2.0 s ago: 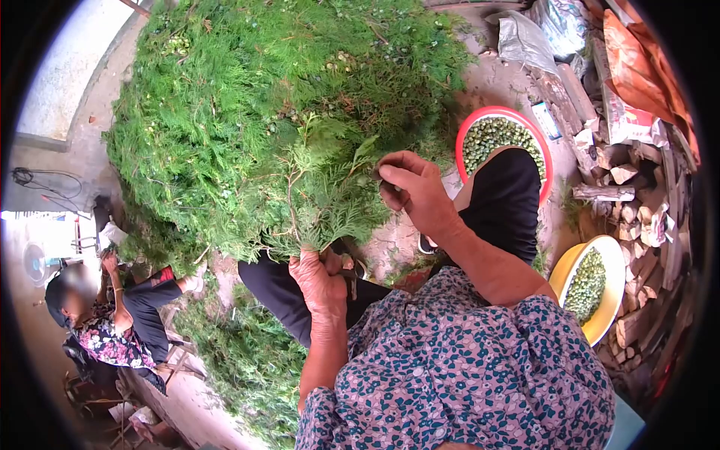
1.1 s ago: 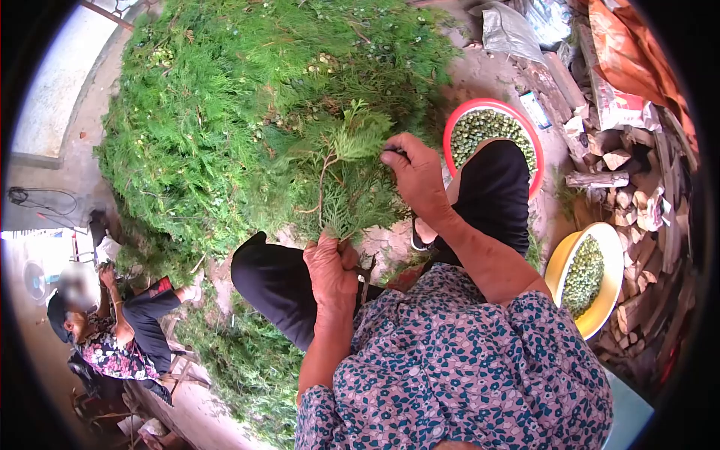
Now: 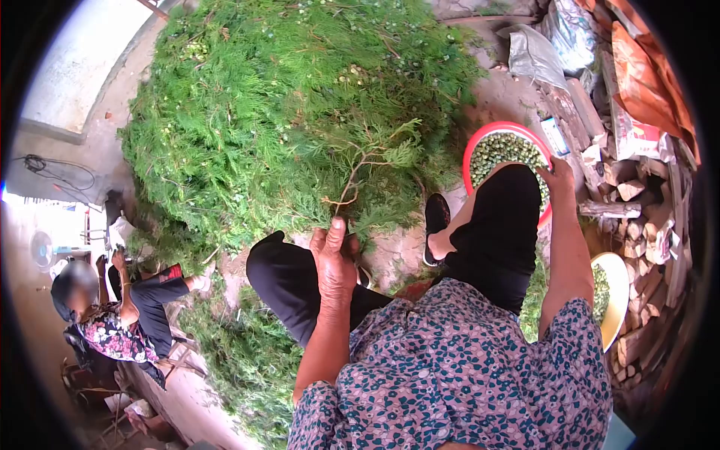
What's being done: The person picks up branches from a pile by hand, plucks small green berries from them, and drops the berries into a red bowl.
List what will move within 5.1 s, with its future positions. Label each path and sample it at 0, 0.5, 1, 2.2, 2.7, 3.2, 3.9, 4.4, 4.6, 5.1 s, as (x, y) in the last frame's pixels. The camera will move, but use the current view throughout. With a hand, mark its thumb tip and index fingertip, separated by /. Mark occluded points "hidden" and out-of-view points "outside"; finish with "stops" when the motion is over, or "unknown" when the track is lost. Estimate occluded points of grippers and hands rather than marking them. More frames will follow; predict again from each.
cypress branch with forked brown stem: (362, 174) (327, 187) (318, 178) (354, 220) (314, 204) (261, 256) hidden hidden hidden hidden
left hand: (339, 219)/(339, 223) (346, 230)/(326, 212) (322, 233)/(307, 224) (357, 266)/(353, 256) (305, 258)/(294, 248) (247, 288)/(231, 279) outside (219, 246)/(220, 238) (266, 153)/(268, 148) (267, 123)/(270, 119)
right hand: (538, 168)/(550, 158) (552, 181)/(567, 172) (542, 135)/(539, 136) (354, 174)/(354, 168) (526, 126)/(524, 113) (540, 137)/(537, 131) (438, 97)/(430, 87) (382, 143)/(381, 139) (365, 147)/(363, 144) (348, 67)/(348, 67)

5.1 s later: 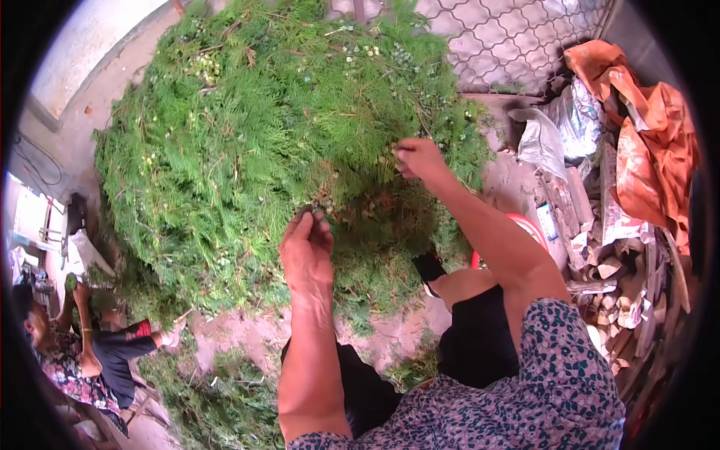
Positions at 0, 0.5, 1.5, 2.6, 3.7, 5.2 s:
feathery green cypress branch: (366, 129) (357, 114) (340, 175) (313, 174) (348, 204) (324, 178)
left hand: (306, 214)/(307, 206) (323, 209)/(324, 202) (329, 202)/(328, 195) (312, 192)/(296, 192) (366, 230)/(369, 213) (321, 218)/(312, 204)
right hand: (400, 154)/(396, 152) (371, 107)/(376, 115) (353, 188)/(347, 189) (365, 215)/(361, 199) (368, 192)/(354, 166) (438, 137)/(428, 127)

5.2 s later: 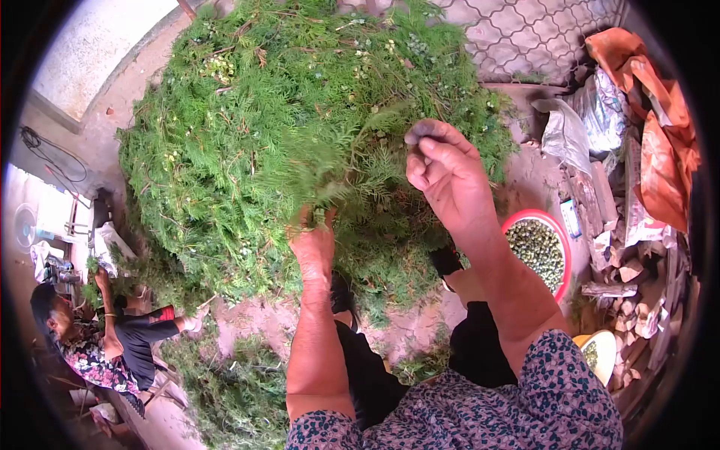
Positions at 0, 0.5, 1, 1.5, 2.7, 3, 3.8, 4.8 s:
feathery green cypress branch: (332, 174) (335, 196) (303, 243) (282, 229) hidden hidden hidden hidden
cypress branch with pale berry clusters: hidden hidden hidden hidden (408, 114) (389, 97) (391, 92) (366, 176)
left hand: (328, 213)/(320, 199) (313, 198)/(309, 193) (273, 226)/(287, 210) (260, 222)/(274, 224) (220, 288)/(223, 277) (345, 225)/(344, 217) (335, 221)/(337, 212) (330, 192)/(330, 182)
right hand: (432, 135)/(422, 124) (435, 135)/(426, 135) (353, 260)/(338, 261) (495, 190)/(493, 186) (422, 136)/(419, 135) (407, 104)/(402, 100) (410, 86)/(417, 82) (366, 197)/(367, 199)

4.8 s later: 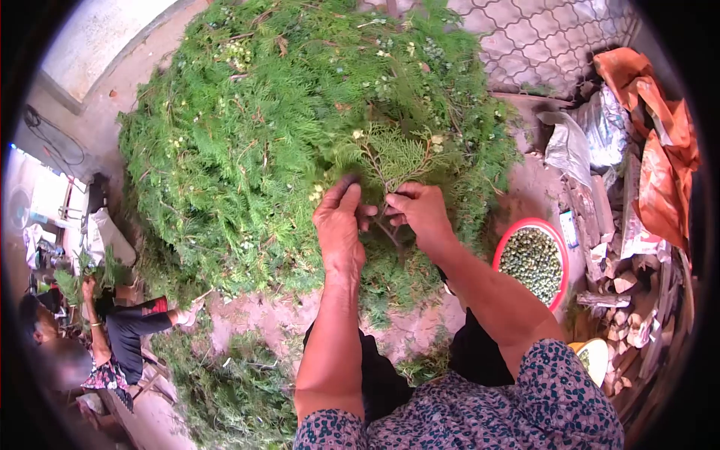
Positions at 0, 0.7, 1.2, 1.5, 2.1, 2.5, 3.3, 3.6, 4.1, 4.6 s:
cypress branch with pale berry clusters: (391, 174) (365, 199) (372, 201) (372, 201) (376, 199) (370, 202) (374, 213) (383, 228) (377, 224) (385, 229)
handful of small green berries: (358, 135) (359, 193) (381, 189) (392, 183) hidden hidden hidden (407, 171) (417, 165) (393, 189)
left hand: (357, 187)/(355, 178) (348, 193)/(345, 201) (367, 194)/(351, 210) (364, 197)/(347, 200) (344, 191)/(339, 190) (375, 198)/(356, 185) (382, 203)/(372, 189) (361, 197)/(354, 191) (320, 203)/(328, 191) (381, 198)/(362, 183)
right hand: (389, 196)/(389, 198) (371, 212)/(378, 204) (386, 184)/(380, 195) (401, 178)/(391, 188) (396, 197)/(397, 193) (379, 205)/(383, 211) (383, 199)/(383, 180) (415, 160)/(405, 160) (424, 163)/(413, 153) (392, 196)/(388, 187)

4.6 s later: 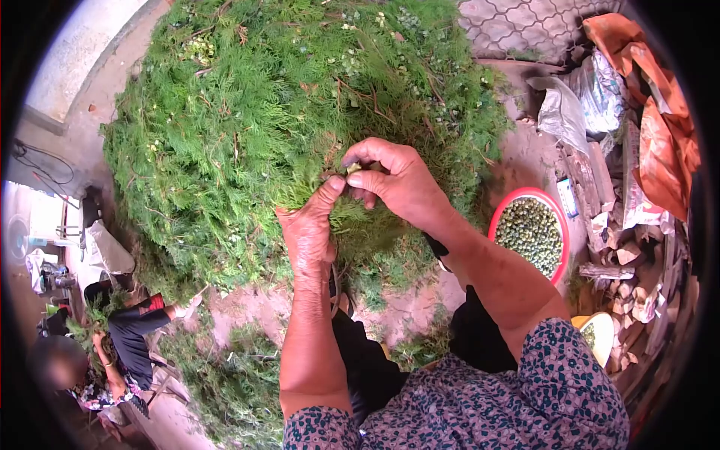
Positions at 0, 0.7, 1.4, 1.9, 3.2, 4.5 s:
cypress branch with pale berry clusters: (347, 216) (343, 218) (359, 181) (344, 204) (349, 217) (351, 216)
handful of small green berries: (354, 170) hidden hidden hidden hidden (387, 194)
left hand: (340, 181)/(321, 167) (294, 189)/(297, 184) (301, 206)/(290, 198) (339, 190)/(335, 180) (342, 198)/(332, 185) (358, 207)/(349, 190)
right hand: (353, 178)/(349, 169) (368, 199)/(389, 219) (368, 177)/(367, 181) (342, 204)/(359, 214) (359, 174)/(353, 180) (363, 169)/(360, 174)

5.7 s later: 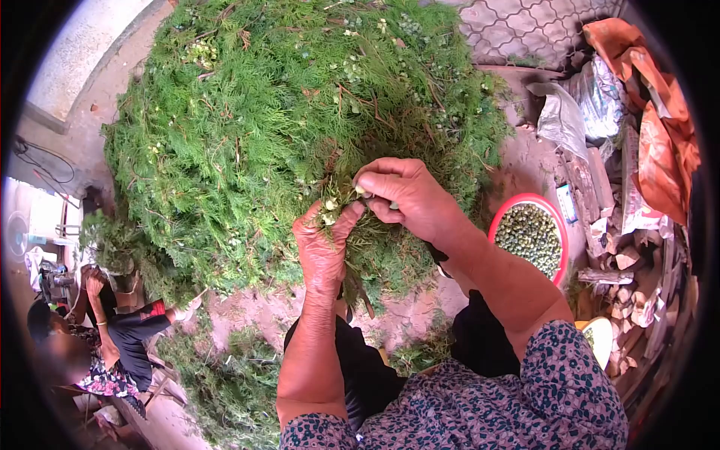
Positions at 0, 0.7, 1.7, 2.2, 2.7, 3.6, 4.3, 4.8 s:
cypress branch with pale berry clusters: (352, 227) (353, 229) (421, 268) (460, 293) (488, 339) (471, 347) (468, 350) (476, 357)
handful of small green berries: (390, 204) (382, 196) (554, 235) hidden hidden hidden hidden hidden
left hand: (361, 206)/(352, 196) (354, 216)/(354, 201) (422, 250)/(383, 229) (442, 303)/(446, 292) (479, 340)/(472, 286) (467, 353)/(468, 305) (471, 351)/(466, 307) (475, 349)/(468, 310)
right hand: (365, 179)/(360, 185) (357, 206)/(353, 195) (559, 217)/(555, 216) (555, 240)/(560, 231) (586, 247)/(590, 240) (484, 339)/(481, 331) (482, 342)/(474, 334) (484, 351)/(485, 341)

